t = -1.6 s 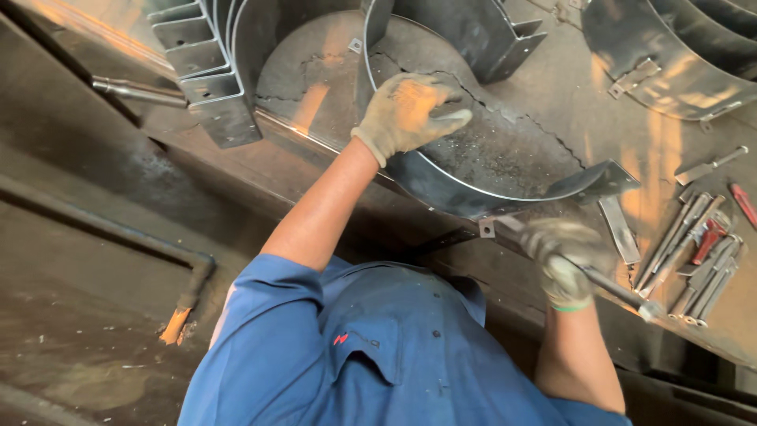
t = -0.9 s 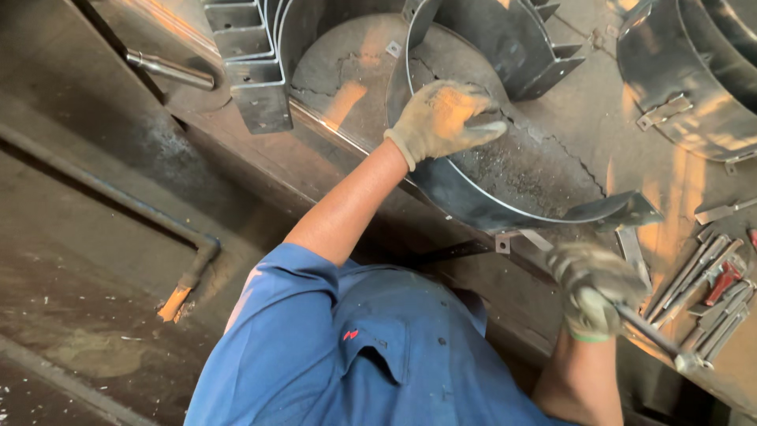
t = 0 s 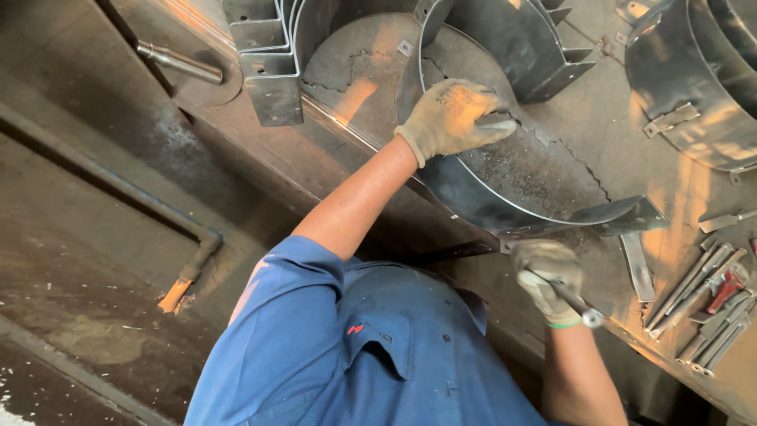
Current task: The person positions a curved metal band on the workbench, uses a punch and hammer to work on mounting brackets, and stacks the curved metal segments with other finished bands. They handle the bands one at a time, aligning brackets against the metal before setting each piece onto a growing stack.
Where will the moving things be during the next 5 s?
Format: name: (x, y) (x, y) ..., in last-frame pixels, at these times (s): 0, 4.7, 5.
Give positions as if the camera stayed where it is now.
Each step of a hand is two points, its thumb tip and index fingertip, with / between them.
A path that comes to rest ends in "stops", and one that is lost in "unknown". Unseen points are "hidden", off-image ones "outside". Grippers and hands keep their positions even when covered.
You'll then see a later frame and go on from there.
long steel chisel: (556, 286) (587, 304) (583, 298)
right hand: (521, 278)/(542, 282) (561, 301)/(563, 308) (564, 301)/(565, 306)

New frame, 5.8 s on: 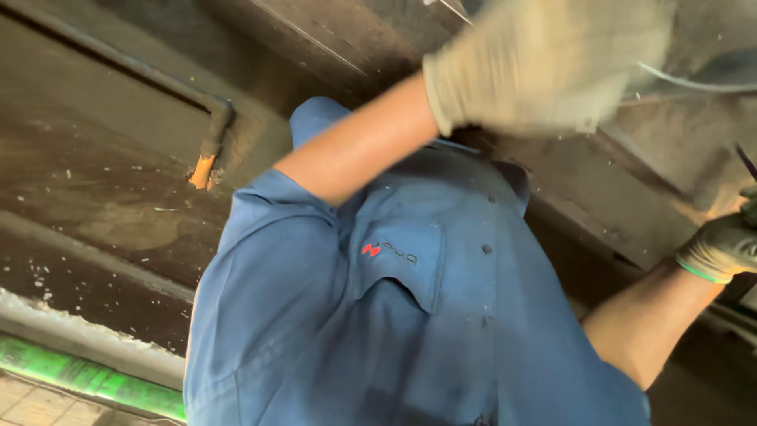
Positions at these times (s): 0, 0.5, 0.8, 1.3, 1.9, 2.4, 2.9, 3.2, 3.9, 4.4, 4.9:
curved steel band with brackets: (662, 78) (554, 37) (559, 28) (546, 24) (544, 32) (547, 35) (523, 44) (523, 44) (601, 37) (509, 27) (528, 32)
long steel chisel: (750, 172) outside (754, 197) (740, 198) (734, 198) outside outside (743, 208) (755, 198) outside outside
left hand: (605, 129)/(637, 99) (521, 34)/outside (541, 40)/outside (519, 88)/outside (505, 88)/outside (500, 103)/(484, 1) (468, 91)/(477, 29) (473, 92)/(495, 50) (597, 61)/(657, 33) (651, 0)/outside outside
right hand: (753, 201)/(733, 209) outside/(750, 178) outside/(734, 185) (748, 187)/(725, 182) (745, 182)/(720, 177) outside outside outside/(749, 177) outside/(735, 177) outside outside

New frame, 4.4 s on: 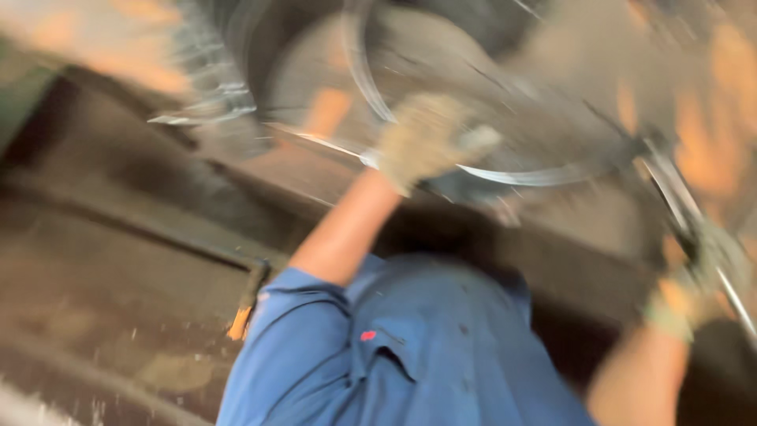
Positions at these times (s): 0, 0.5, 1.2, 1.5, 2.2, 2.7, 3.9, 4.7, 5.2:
curved steel band with brackets: (420, 172) (437, 171) (436, 179) (435, 177) (430, 176) (429, 174) (428, 173) (431, 165) (435, 170)
long steel chisel: (704, 248) (693, 192) (684, 177) (691, 175) (698, 168) (739, 167) (687, 178) (664, 149) (668, 152)
left hand: (488, 143)/(477, 113) (493, 133)/(487, 100) (495, 130)/(485, 105) (496, 128)/(484, 101) (495, 130)/(484, 101) (494, 127)/(481, 102) (485, 132)/(486, 109) (479, 126)/(502, 116) (484, 121)/(494, 103)
right hand: (692, 234)/(679, 227) (671, 187)/(666, 182) (687, 176)/(675, 173) (696, 170)/(682, 172) (696, 160)/(681, 164) outside/(733, 160) (651, 172)/(653, 163) (616, 109)/(609, 107) (644, 118)/(634, 115)

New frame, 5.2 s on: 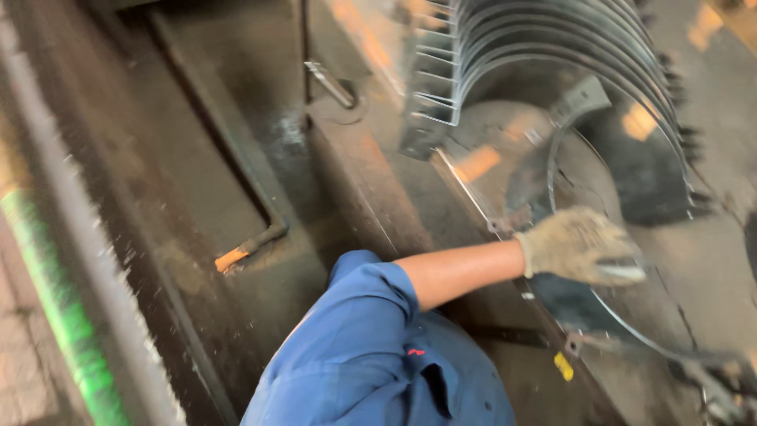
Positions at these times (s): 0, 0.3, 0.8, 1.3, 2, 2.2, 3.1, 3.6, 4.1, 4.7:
curved steel band with brackets: (544, 279) (541, 276) (542, 278) (544, 279) (570, 284) (573, 295) (557, 252) (542, 257) (529, 271) (509, 280)
long steel chisel: (724, 400) outside outside outside outside outside outside outside stops
left hand: (618, 275)/(642, 270) (619, 277)/(640, 275) (630, 280)/(633, 264) (626, 279)/(644, 276) (609, 270)/(639, 258) (609, 272)/(628, 260) (605, 266)/(619, 255) (573, 244)/(586, 245) (578, 269)/(597, 245) (543, 245)/(540, 241)
right hand: (717, 359)/(709, 351) (741, 418)/(731, 409) outside outside outside outside outside (754, 391)/outside (728, 411)/(720, 399) outside/(683, 415)

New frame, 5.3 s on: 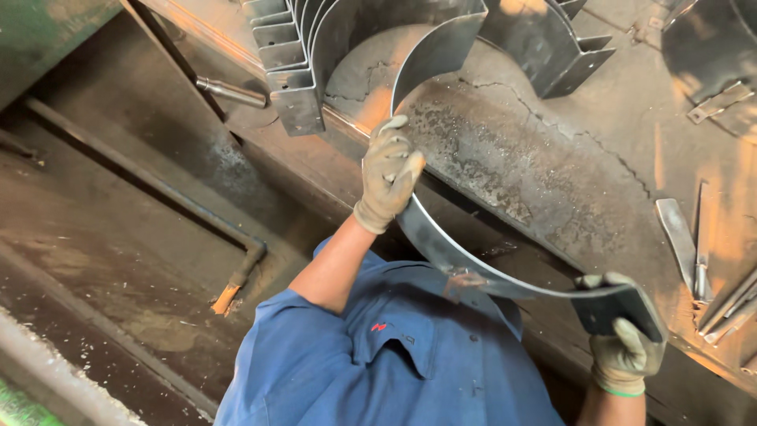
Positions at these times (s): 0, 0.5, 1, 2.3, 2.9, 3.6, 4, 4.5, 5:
curved steel band with brackets: (416, 225) (439, 232) (509, 253) (405, 157) (429, 154) (423, 60) (419, 49) (439, 44) (440, 45)
left hand: (419, 159)/(414, 166) (462, 163)/(439, 180) (571, 207)/(540, 202) unknown
right hand: (621, 323)/(612, 281) (673, 373)/(667, 326) outside (464, 315)/(494, 312) (452, 329)/(479, 310) (304, 223)/(350, 222) (297, 220)/(326, 205) (604, 96)/(641, 83) (600, 94)/(642, 83)

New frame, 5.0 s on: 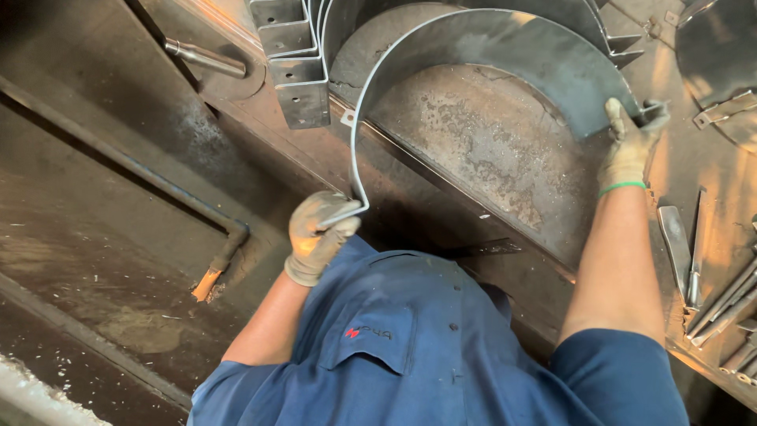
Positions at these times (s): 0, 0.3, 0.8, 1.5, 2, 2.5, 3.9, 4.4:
curved steel band with brackets: (455, 38) (441, 54) (456, 42) outside outside (465, 17) (383, 52) (383, 52)
left hand: (355, 221)/(349, 206) (307, 204)/(303, 202) (343, 164)/(249, 127) (320, 97)/(258, 48) (313, 94)/(256, 47) (327, 123)/(262, 90) (455, 147)/(453, 114) (452, 146)/(450, 117)
right hand: (612, 100)/(653, 90) (632, 136)/(678, 134) (619, 108)/(664, 110) (580, 101)/(660, 109) (613, 208)/(658, 197) (603, 241)/(628, 233) (614, 245)/(624, 241) (613, 245)/(620, 242)

